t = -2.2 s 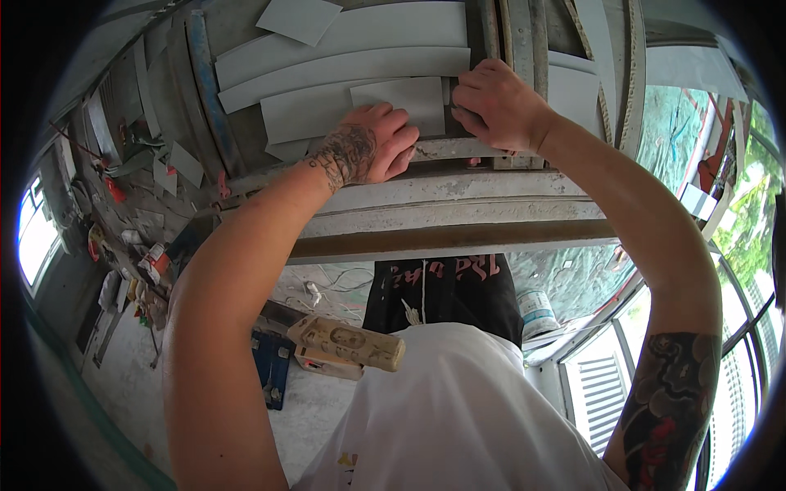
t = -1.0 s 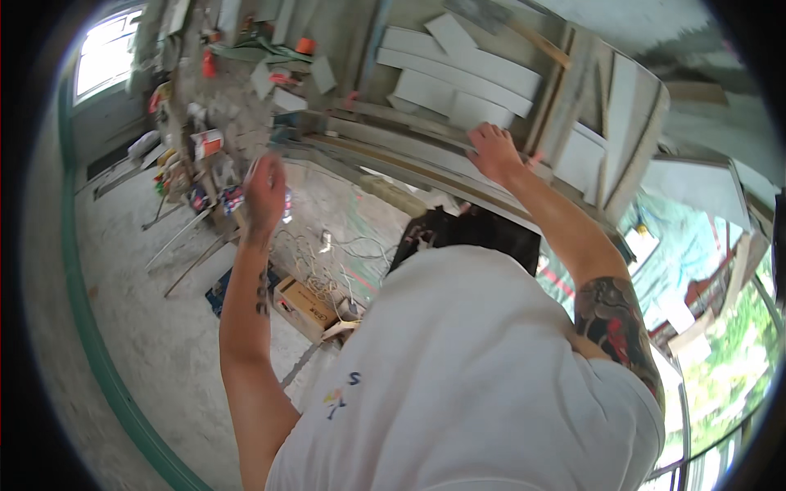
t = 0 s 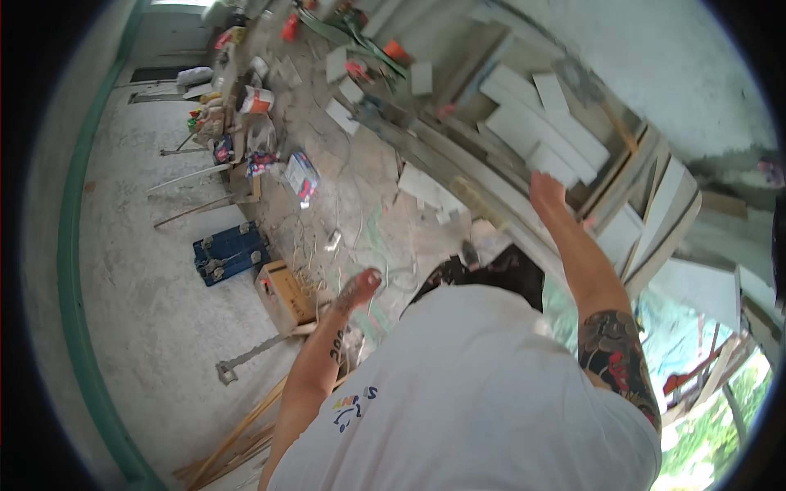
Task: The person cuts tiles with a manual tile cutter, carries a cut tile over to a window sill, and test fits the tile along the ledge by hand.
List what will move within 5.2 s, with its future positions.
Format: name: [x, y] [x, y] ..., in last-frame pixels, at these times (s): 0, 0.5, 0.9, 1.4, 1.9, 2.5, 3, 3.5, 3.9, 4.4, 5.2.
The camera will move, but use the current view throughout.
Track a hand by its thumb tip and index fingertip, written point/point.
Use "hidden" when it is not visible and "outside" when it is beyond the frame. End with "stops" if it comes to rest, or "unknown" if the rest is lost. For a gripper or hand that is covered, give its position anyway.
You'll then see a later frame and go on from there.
left hand: [381, 280]/[379, 273] [411, 272]/[412, 269] [435, 265]/[435, 260] [468, 297]/[470, 288] [545, 377]/[549, 370] [576, 353]/[578, 346] [580, 367]/[580, 358] [591, 442]/[595, 435] [583, 403]/[584, 395] [598, 417]/[613, 407] [595, 429]/[615, 429]
right hand: [537, 188]/[540, 184] [578, 277]/[581, 274] [514, 398]/[517, 401] [538, 394]/[541, 391] [532, 434]/[530, 432] [517, 448]/[516, 446] [541, 444]/[539, 441] [582, 452]/[580, 449] [577, 448]/[576, 445] [565, 467]/[564, 465] [564, 462]/[563, 460]

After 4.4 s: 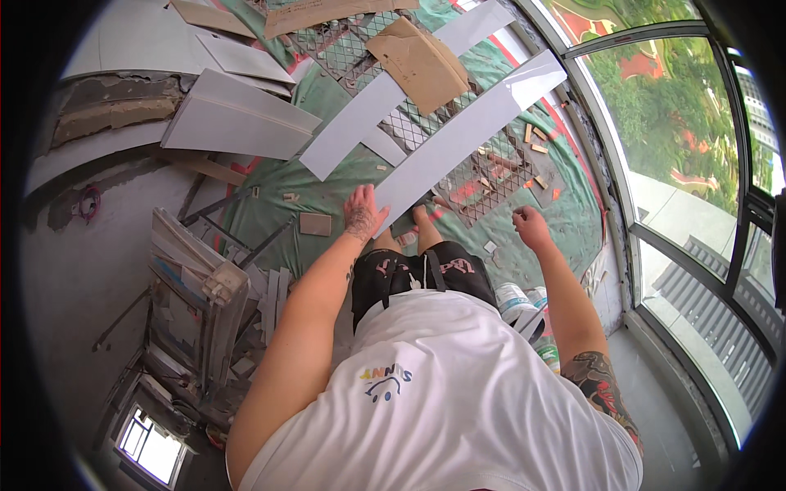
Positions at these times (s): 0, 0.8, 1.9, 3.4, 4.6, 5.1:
long grey tile strip: [387, 92] [387, 92] [387, 92] [398, 81] [428, 129] [474, 212]
brown cardboard sheet: [418, 64] [418, 64] [415, 63] [351, 28] stops
left hand: [385, 210]/[370, 189] [427, 193]/[420, 157] [432, 197]/[423, 162] [357, 118]/[341, 113] [344, 140]/[325, 153] [385, 174]/[359, 163]
right hand: [514, 216]/[515, 215] [501, 222]/[504, 219] [445, 79]/[468, 64] [457, 71]/[458, 71] [549, 87]/[533, 80] [595, 281]/[589, 258]

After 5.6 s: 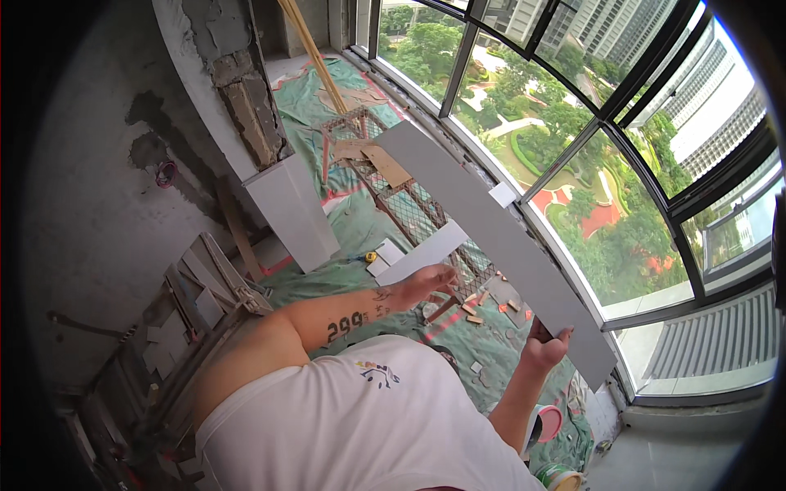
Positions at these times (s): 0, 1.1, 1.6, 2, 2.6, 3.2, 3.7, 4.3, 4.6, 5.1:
long grey tile strip: [497, 233] [495, 298] [482, 284] [475, 258] [481, 277] [478, 286] [473, 290] [488, 294] [491, 290] [467, 287]
left hand: [453, 264]/[453, 270] [477, 285]/[485, 287] [470, 283]/[480, 286] [480, 279]/[488, 286] [482, 288]/[489, 288] [482, 298]/[486, 296] [476, 302]/[481, 299] [491, 295]/[495, 292] [501, 298]/[502, 291] [479, 327]/[481, 317]
right hand: [572, 326]/[570, 311] [554, 358]/[539, 357] [553, 321]/[557, 314] [536, 327]/[543, 339] [535, 326]/[540, 337] [534, 330]/[537, 339] [533, 334]/[533, 325] [550, 335]/[551, 323] [556, 336]/[557, 327] [537, 352]/[537, 348]

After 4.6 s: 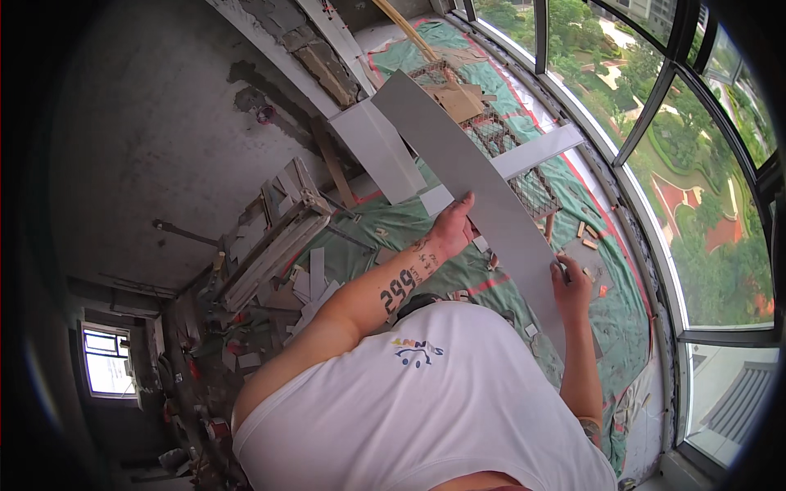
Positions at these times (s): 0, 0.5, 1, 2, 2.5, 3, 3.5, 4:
long grey tile strip: [494, 203] [434, 193] [384, 173] [360, 163] [418, 231] [430, 233] [420, 247] [424, 260]
left hand: [470, 192]/[481, 192] [407, 197]/[421, 193] [337, 178]/[363, 168] [333, 199]/[342, 216] [395, 236]/[400, 253] [423, 304]/[389, 257] [427, 316]/[395, 278] [434, 320]/[401, 285]
right hand: [555, 267]/[559, 258] [508, 267]/[514, 267] [465, 256]/[473, 258] [384, 202]/[380, 185] [423, 234]/[413, 238] [439, 225]/[431, 232] [427, 237]/[422, 250] [431, 243]/[425, 257]

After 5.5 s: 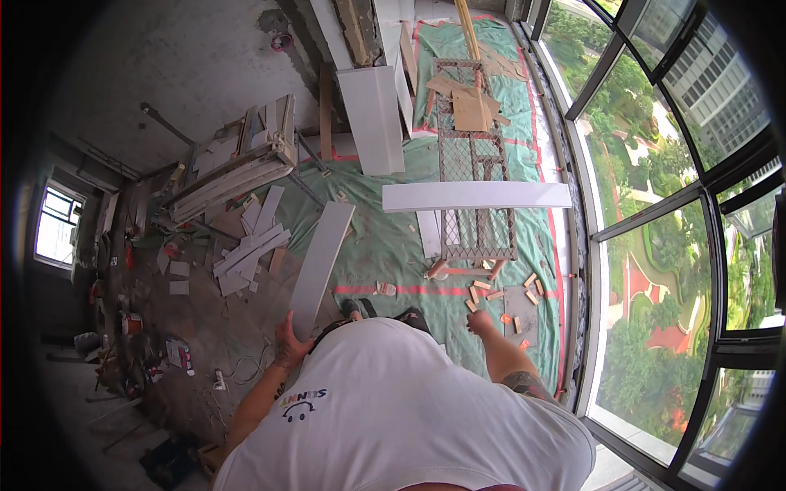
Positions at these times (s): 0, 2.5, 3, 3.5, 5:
long grey tile strip: [309, 292] [301, 319] [306, 315] hidden [267, 322]
left hand: [311, 340]/[291, 310] [307, 354]/[287, 339] [307, 355]/[291, 335] [312, 307]/[293, 288] [281, 351]/[262, 343]

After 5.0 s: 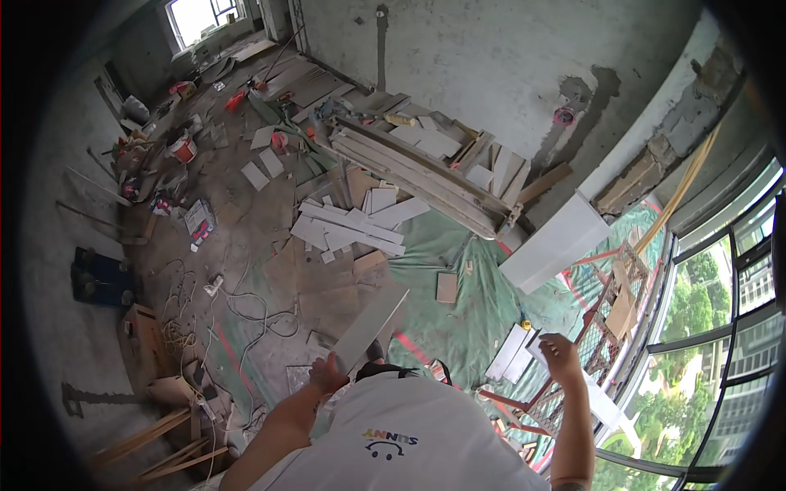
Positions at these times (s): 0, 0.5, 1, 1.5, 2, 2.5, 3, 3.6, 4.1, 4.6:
long grey tile strip: [356, 342] [310, 287] [298, 242] [291, 221] [303, 214] [300, 225] [301, 231] [292, 232] [326, 239] [320, 230]
left hand: [348, 380]/[332, 352] [301, 329]/[290, 304] [293, 280]/[281, 252] [282, 254]/[274, 227] [278, 249]/[271, 230] [274, 248]/[266, 247] [275, 256]/[268, 255] [287, 272]/[274, 247] [326, 289]/[308, 258] [321, 270]/[303, 242]
right hand: [546, 346]/[544, 340] [453, 279]/[453, 275] [404, 212]/[403, 214] [390, 186]/[390, 188] [393, 213]/[397, 219] [393, 230]/[399, 233] [389, 222]/[393, 227] [390, 222]/[393, 224] [457, 265]/[457, 265] [445, 255]/[444, 258]

